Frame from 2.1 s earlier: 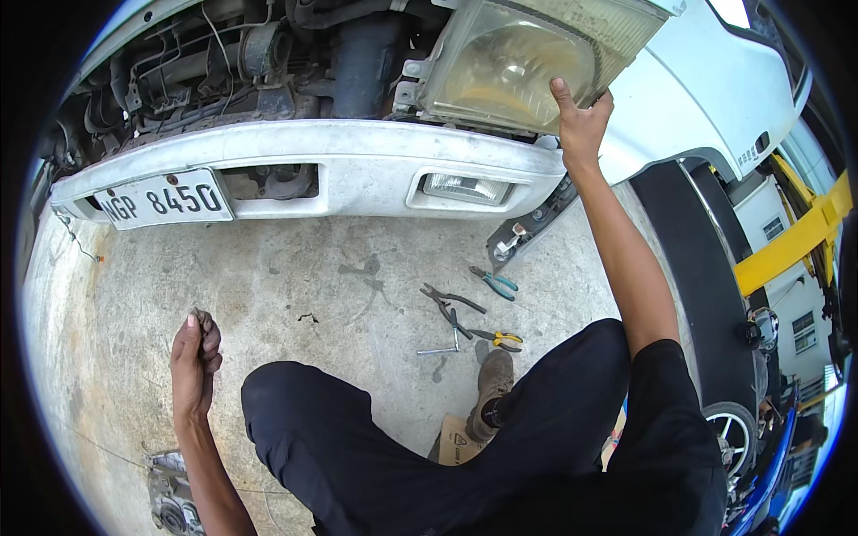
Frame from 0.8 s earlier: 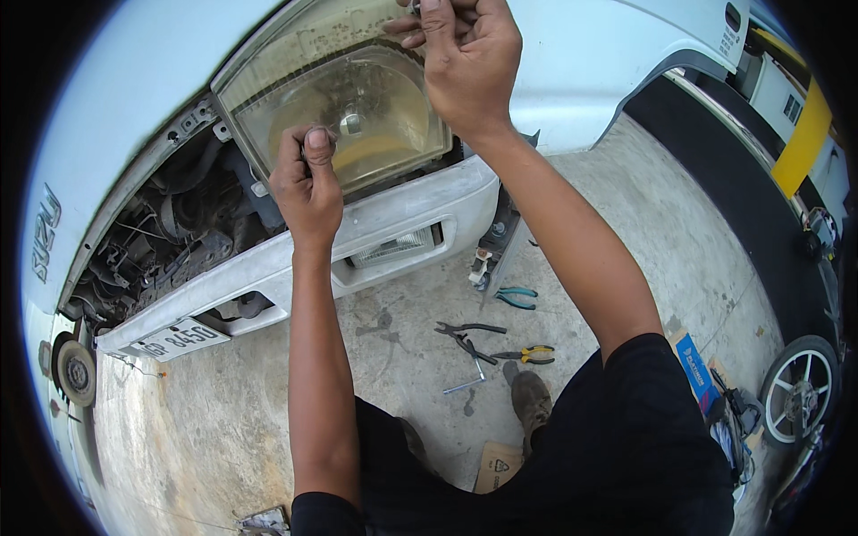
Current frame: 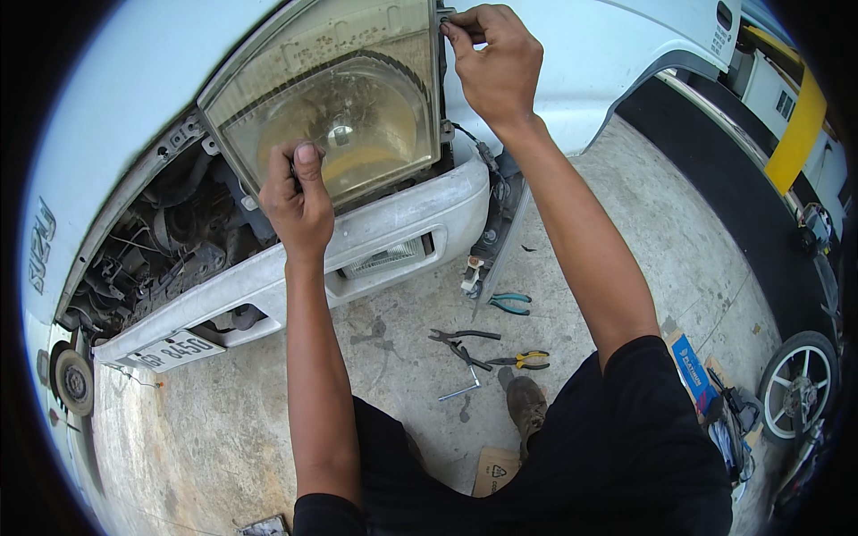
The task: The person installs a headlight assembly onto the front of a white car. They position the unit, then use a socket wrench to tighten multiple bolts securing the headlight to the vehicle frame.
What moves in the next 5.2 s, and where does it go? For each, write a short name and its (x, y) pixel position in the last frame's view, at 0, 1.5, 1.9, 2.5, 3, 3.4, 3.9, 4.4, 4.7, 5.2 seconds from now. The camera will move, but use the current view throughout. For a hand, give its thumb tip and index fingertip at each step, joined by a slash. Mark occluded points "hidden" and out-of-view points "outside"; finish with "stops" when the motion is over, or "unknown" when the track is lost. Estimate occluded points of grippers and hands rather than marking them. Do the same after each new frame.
handful of small bolts: (295, 161) hidden hidden hidden hidden hidden hidden hidden (349, 173) (339, 164)
left hand: (308, 145)/(313, 153) (391, 186)/(363, 169) (390, 185)/(366, 172) (390, 186)/(366, 172) (392, 186)/(364, 171) (389, 184)/(366, 170) (388, 180)/(364, 167) (378, 173)/(359, 167) (362, 171)/(356, 167) (342, 166)/(348, 165)
right hand: (452, 26)/(457, 20) (449, 18)/(466, 27) (445, 12)/(464, 35) (464, 26)/(473, 24) (452, 9)/(459, 31) (451, 10)/(470, 27) (456, 20)/(483, 44) (449, 10)/(470, 31) (451, 17)/(471, 30) (445, 15)/(468, 24)

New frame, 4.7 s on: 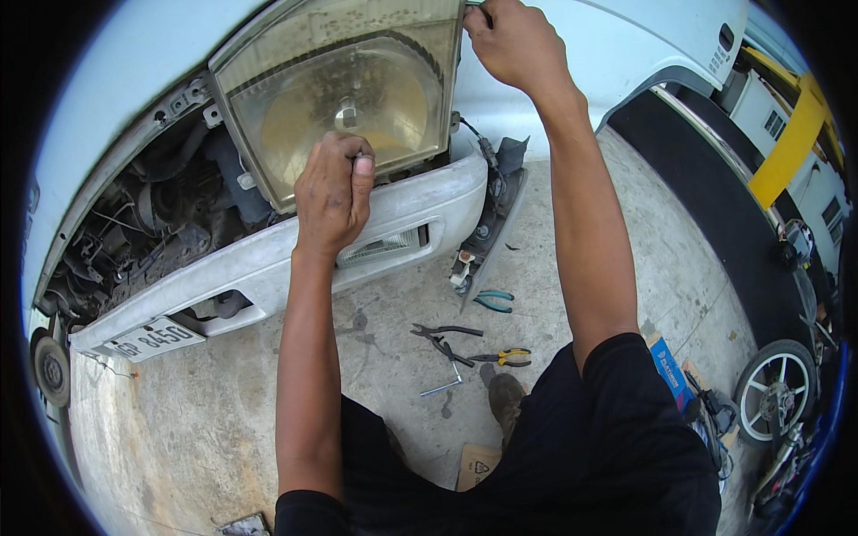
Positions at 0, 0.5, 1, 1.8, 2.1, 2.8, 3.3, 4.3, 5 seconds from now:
yellowed headlight assembly: (341, 82) (341, 83) (342, 80) (381, 63) (381, 63) (381, 63) (389, 62) (396, 87) (380, 149)
handful of small bolts: (357, 155) (347, 145) (311, 151) (250, 165) (251, 184) (236, 198) hidden hidden hidden
small metal bolt: hidden hidden hidden (244, 162) (232, 166) (252, 133) (258, 137) (277, 205) (281, 201)
left hand: (370, 154)/(364, 151) (351, 148)/(356, 147) (332, 130)/(346, 136) (223, 159)/(256, 136) (215, 171)/(243, 150) (255, 173)/(255, 175) (278, 186)/(272, 173) (279, 184)/(275, 173) (284, 194)/(291, 190)
right hand: (474, 11)/(490, 27) (469, 8)/(489, 21) (467, 8)/(491, 27) (252, 171)/(246, 144) (241, 176)/(246, 153) (256, 144)/(250, 129) (259, 146)/(252, 126) (273, 217)/(282, 208) (282, 206)/(288, 201)

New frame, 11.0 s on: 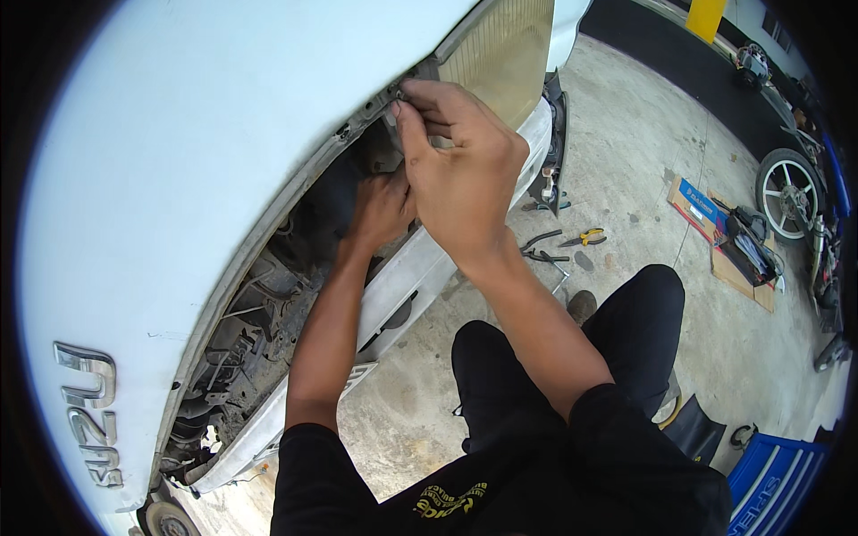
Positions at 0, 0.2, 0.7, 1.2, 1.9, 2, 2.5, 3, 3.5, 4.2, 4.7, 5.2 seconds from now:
yellowed headlight assembly: (499, 56) (508, 52) (504, 53) (492, 68) (498, 72) (501, 68) (506, 60) (514, 45) (515, 40) (489, 74) stops
small metal bolt: hidden hidden hidden hidden hidden hidden hidden hidden hidden (386, 181) (383, 181) (437, 170)
left hand: (421, 183)/(415, 167) (426, 181)/(416, 168) (427, 177)/(420, 169) (429, 184)/(422, 176) (431, 200)/(423, 191) (432, 193)/(424, 183) (428, 181)/(421, 164) (431, 175)/(419, 165) (429, 166)/(425, 172) (393, 173)/(398, 163) (359, 162)/(373, 134) (355, 182)/(358, 145)
right hand: (405, 106)/(411, 89) (408, 107)/(413, 86) (408, 106)/(414, 83) (404, 107)/(409, 86) (397, 95)/(409, 91) (397, 95)/(409, 86) (397, 97)/(417, 92) (404, 99)/(418, 89) (408, 94)/(421, 86) (407, 103)/(420, 87) (402, 193)/(404, 173) (450, 187)/(464, 169)

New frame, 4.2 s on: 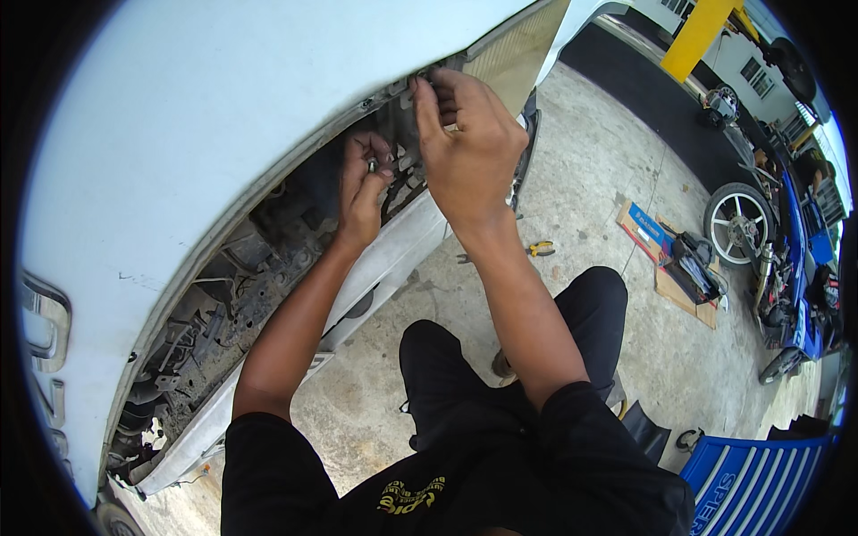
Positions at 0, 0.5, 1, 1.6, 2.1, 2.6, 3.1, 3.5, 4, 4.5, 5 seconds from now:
yellowed headlight assembly: (516, 56) (516, 56) (516, 56) (435, 65) (291, 91) (271, 125) (282, 114) (309, 97) (319, 94) (324, 101) (372, 133)
small metal bolt: (373, 165) (373, 163) (431, 158) (504, 109) (490, 98) (487, 98) (488, 97) (485, 92) (486, 93) (484, 90) hidden
left hand: (381, 158)/(387, 149) (354, 140)/(369, 117) (348, 159)/(353, 125) (322, 201)/(304, 177) (263, 253)/(249, 243) (268, 286)/(254, 277) (271, 278)/(258, 269) (278, 262)/(263, 248) (283, 253)/(268, 243) (284, 247)/(270, 237) (305, 201)/(292, 206)
right hand: (423, 90)/(439, 78) (391, 176)/(397, 157) (441, 176)/(455, 162) (503, 113)/(505, 113) (488, 101)/(495, 103) (487, 104)/(491, 98) (489, 103)/(494, 94) (487, 97)/(490, 102) (487, 96)/(490, 103) (487, 98)/(488, 102) (568, 175)/(571, 179)

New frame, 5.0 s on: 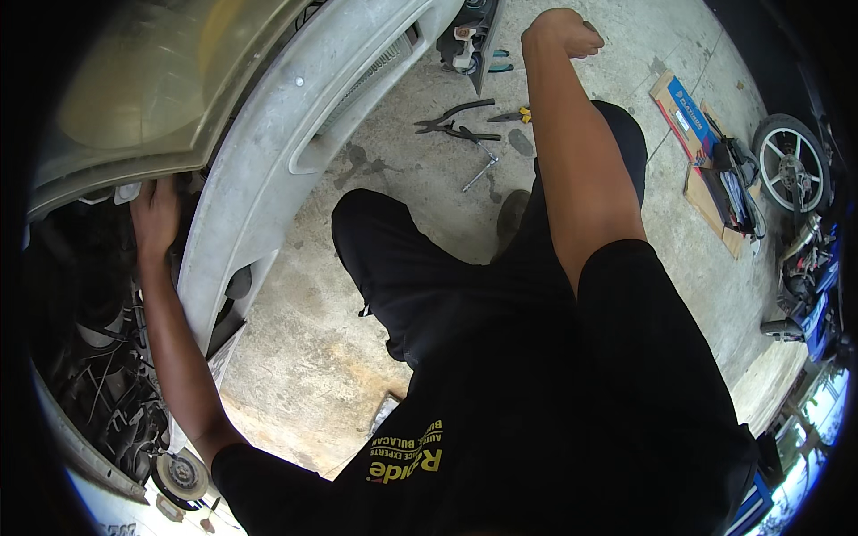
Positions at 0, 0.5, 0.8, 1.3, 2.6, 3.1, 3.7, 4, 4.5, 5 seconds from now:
yellowed headlight assembly: (154, 80) outside outside hidden outside (245, 15) outside outside outside outside
socket ratchet with extension: (485, 153) (472, 168) (469, 180) hidden (110, 506) (154, 361) (124, 368) (149, 370) (108, 451) (118, 414)
left hand: (163, 164)/(162, 165) (208, 144)/(181, 102) (220, 115)/(196, 84) (214, 123)/(203, 90) (216, 142)/(178, 105) (204, 141)/(167, 110) (205, 148)/(172, 117) (204, 146)/(173, 116) (195, 150)/(168, 106) (208, 151)/(174, 101)
right hand: (582, 24)/(588, 30) (483, 162)/(492, 153) (490, 159)/(490, 146) (331, 211)/(332, 168) (286, 129)/(288, 149) (284, 171)/(268, 158) (278, 202)/(278, 175) (285, 211)/(281, 189) (259, 182)/(258, 186) (252, 206)/(265, 205)

